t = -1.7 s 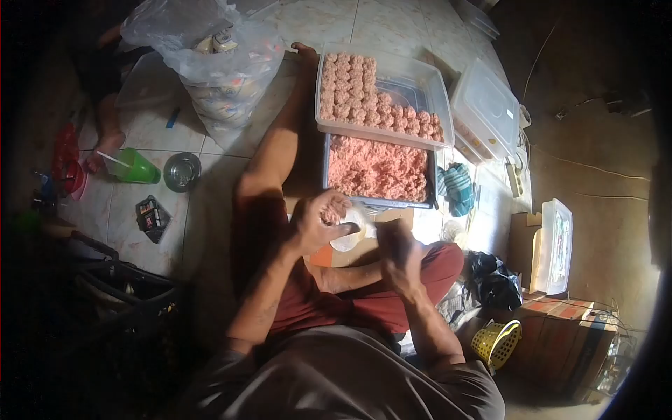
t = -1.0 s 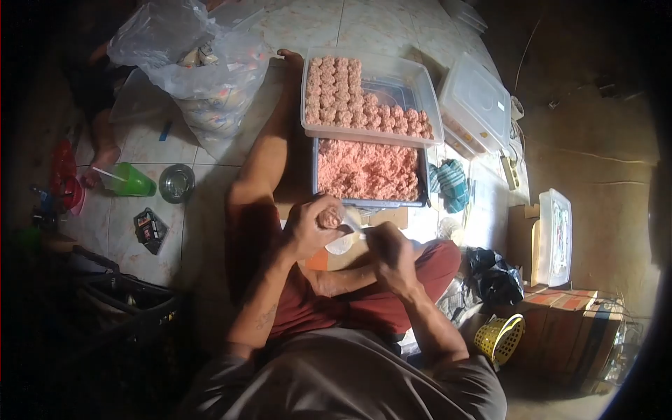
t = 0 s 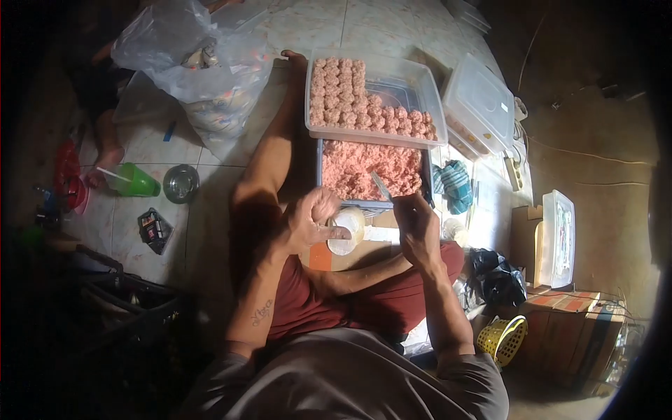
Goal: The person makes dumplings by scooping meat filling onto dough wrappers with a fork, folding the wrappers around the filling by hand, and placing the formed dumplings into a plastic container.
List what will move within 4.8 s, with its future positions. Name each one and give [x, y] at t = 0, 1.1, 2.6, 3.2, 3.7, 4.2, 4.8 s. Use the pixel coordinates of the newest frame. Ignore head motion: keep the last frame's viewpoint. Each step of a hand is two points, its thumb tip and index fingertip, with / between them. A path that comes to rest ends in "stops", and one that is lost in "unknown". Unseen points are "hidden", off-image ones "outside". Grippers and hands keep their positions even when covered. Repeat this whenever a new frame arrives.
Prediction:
black-handled fork: [384, 191] [387, 186] [398, 182] [370, 228] [390, 187] [418, 176] [418, 176]
pink meat dumpling: [326, 208] [314, 219] [332, 231] [334, 217] [322, 199] [381, 144] [422, 108]
left hand: [346, 238]/[331, 215] [339, 230]/[323, 216] [355, 248]/[350, 209] [357, 225]/[340, 218] [345, 227]/[330, 196] [308, 175]/[304, 151] [302, 174]/[298, 162]
right hand: [399, 206]/[398, 206] [399, 205]/[399, 202] [410, 194]/[409, 193] [382, 245]/[378, 237] [404, 200]/[405, 199] [403, 120]/[402, 108] [420, 103]/[417, 103]

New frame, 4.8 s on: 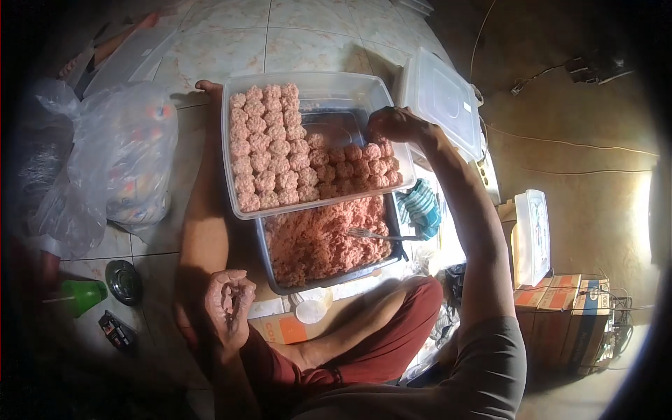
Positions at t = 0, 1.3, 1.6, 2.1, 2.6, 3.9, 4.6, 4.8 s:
black-handled fork: [382, 235] [382, 235] [382, 235] [384, 230] [314, 261] [398, 282] [350, 335] [359, 272]
pink meat dumpling: hidden hidden [318, 294] [318, 343] [303, 325] [315, 334] [312, 319] [306, 333]
left hand: [249, 288]/[239, 274] [258, 289]/[251, 280] [325, 312]/[309, 279] [342, 345]/[325, 333] [326, 331]/[308, 327] [344, 342]/[326, 327] [334, 323]/[307, 315] [337, 342]/[314, 325]
right hand: [374, 129]/[370, 128] [325, 117]/[333, 112] [319, 309]/[308, 287] [393, 234]/[391, 226] [340, 272]/[343, 272] [420, 292]/[416, 287] [371, 347]/[365, 344] [364, 294]/[363, 293]

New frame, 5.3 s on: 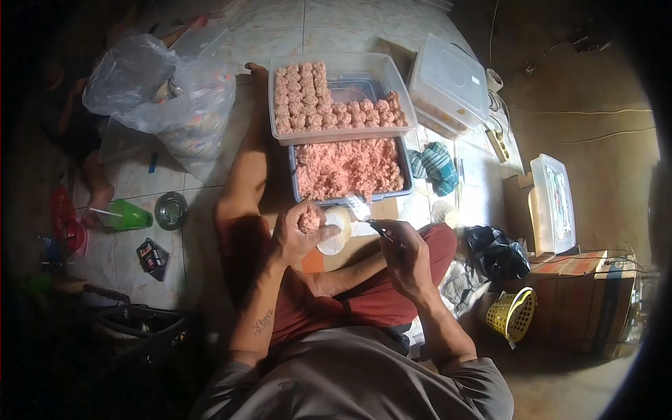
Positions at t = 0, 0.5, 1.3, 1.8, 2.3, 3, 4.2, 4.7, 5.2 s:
black-handled fork: [371, 220] [403, 184] [333, 234] [387, 217] [391, 201] [397, 180] [419, 199] stops
pink meat dumpling: [310, 222] [303, 230] [317, 225] [294, 233] [304, 239] [317, 218] [383, 96] stops
left hand: [332, 232]/[319, 223] [326, 243]/[318, 224] [332, 236]/[320, 220] [320, 244]/[305, 243] [331, 251]/[318, 243] [294, 219]/[317, 208] [330, 248]/[323, 234] [332, 247]/[323, 234] [327, 244]/[319, 233]
right hand: [387, 234]/[384, 221] [414, 200]/[412, 192] [359, 249]/[350, 239] [401, 229]/[401, 224] [411, 218]/[412, 219] [412, 174]/[414, 185] [372, 73]/[374, 75] [297, 180]/[304, 177] [389, 148]/[390, 153]

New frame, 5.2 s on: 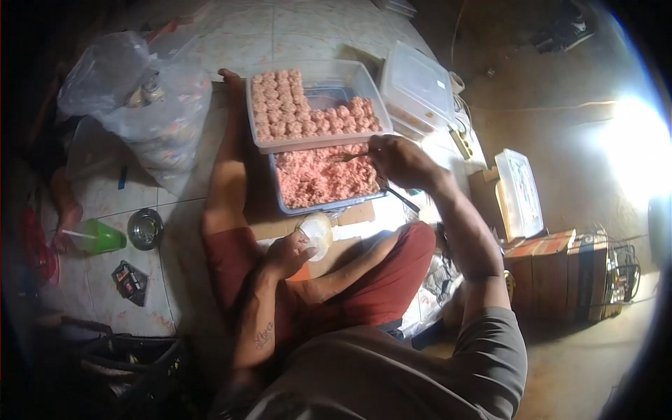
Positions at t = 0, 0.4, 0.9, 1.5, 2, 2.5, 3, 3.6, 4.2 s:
silver metal fork: [355, 156] [358, 229] [307, 233] [353, 190] [380, 165] [367, 165] [407, 183] [389, 196] [371, 209]
left hand: [315, 250]/[304, 240] [309, 244]/[298, 236] [254, 208]/[253, 206] [277, 225]/[275, 226] [285, 235]/[279, 232] [289, 236]/[283, 232] [302, 236]/[295, 230] [319, 242]/[313, 232] [323, 243]/[322, 246]
right hand: [376, 152]/[377, 157] [373, 231]/[374, 229] [312, 247]/[313, 249] [412, 168]/[409, 171] [383, 181]/[379, 179] [368, 175]/[364, 172] [417, 198]/[411, 193] [398, 193]/[396, 194] [400, 168]/[401, 167]

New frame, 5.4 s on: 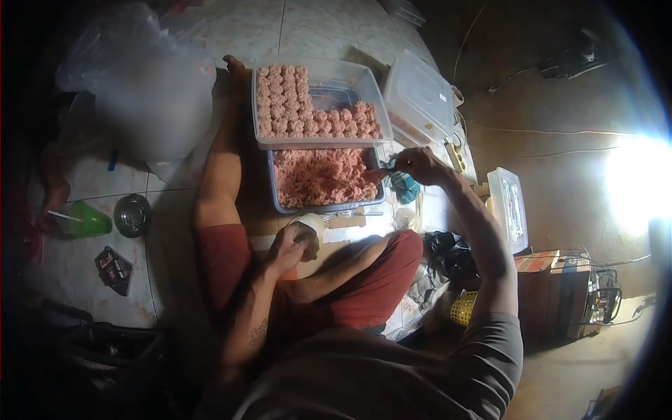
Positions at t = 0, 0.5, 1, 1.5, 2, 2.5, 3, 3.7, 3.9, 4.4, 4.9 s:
black-handled fork: [386, 169] [337, 216] [324, 236] [337, 193] [344, 217] [313, 230] [322, 235] [347, 215] [323, 241] [327, 234] [339, 234]
round dough wrapper with filling: [306, 237] [316, 197] [297, 225] [302, 247] [314, 232] [299, 231] [285, 222] [293, 227] [286, 227] [290, 231] [321, 254]
left hand: [306, 236]/[308, 234] [274, 184]/[315, 173] [269, 200]/[311, 204] [284, 221]/[312, 232] [279, 201]/[328, 207] [268, 202]/[305, 205] [252, 200]/[292, 194] [266, 198]/[309, 202] [258, 203]/[298, 204] [264, 208]/[298, 208] [292, 213]/[322, 213]
right hand: [401, 169]/[400, 169] [346, 228]/[341, 217] [350, 247]/[340, 239] [352, 188]/[344, 188] [362, 217]/[351, 213] [338, 242]/[329, 234] [348, 242]/[341, 236] [363, 231]/[356, 221] [335, 255]/[329, 251] [344, 245]/[340, 236] [335, 252]/[324, 246]

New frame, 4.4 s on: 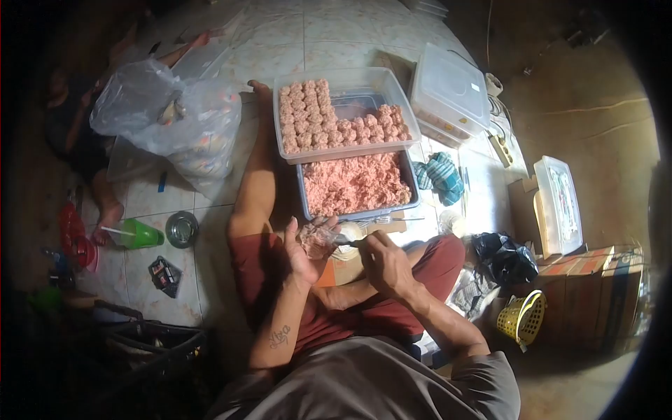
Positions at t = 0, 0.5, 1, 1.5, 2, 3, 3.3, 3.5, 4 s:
black-handled fork: [346, 241] [351, 241] [341, 242] hidden hidden [338, 235] [335, 239] [358, 202] [343, 253]
round dough wrapper with filling: [316, 239] [334, 261] [313, 223] [323, 229] [327, 236] [314, 225] [320, 233] [314, 232] [327, 238]
left hand: [289, 219]/[323, 217] [302, 223]/[338, 221] [335, 225]/[324, 218] [349, 243]/[335, 226] [350, 248]/[339, 230] [340, 236]/[320, 214] [334, 240]/[327, 225] [332, 238]/[315, 231] [345, 251]/[332, 241]
right hand: [365, 252]/[360, 243] [345, 259]/[339, 253] [349, 247]/[339, 247] [347, 249]/[342, 246] [345, 257]/[336, 253] [357, 249]/[350, 238] [358, 247]/[355, 242] [370, 217]/[370, 220] [372, 256]/[364, 254]

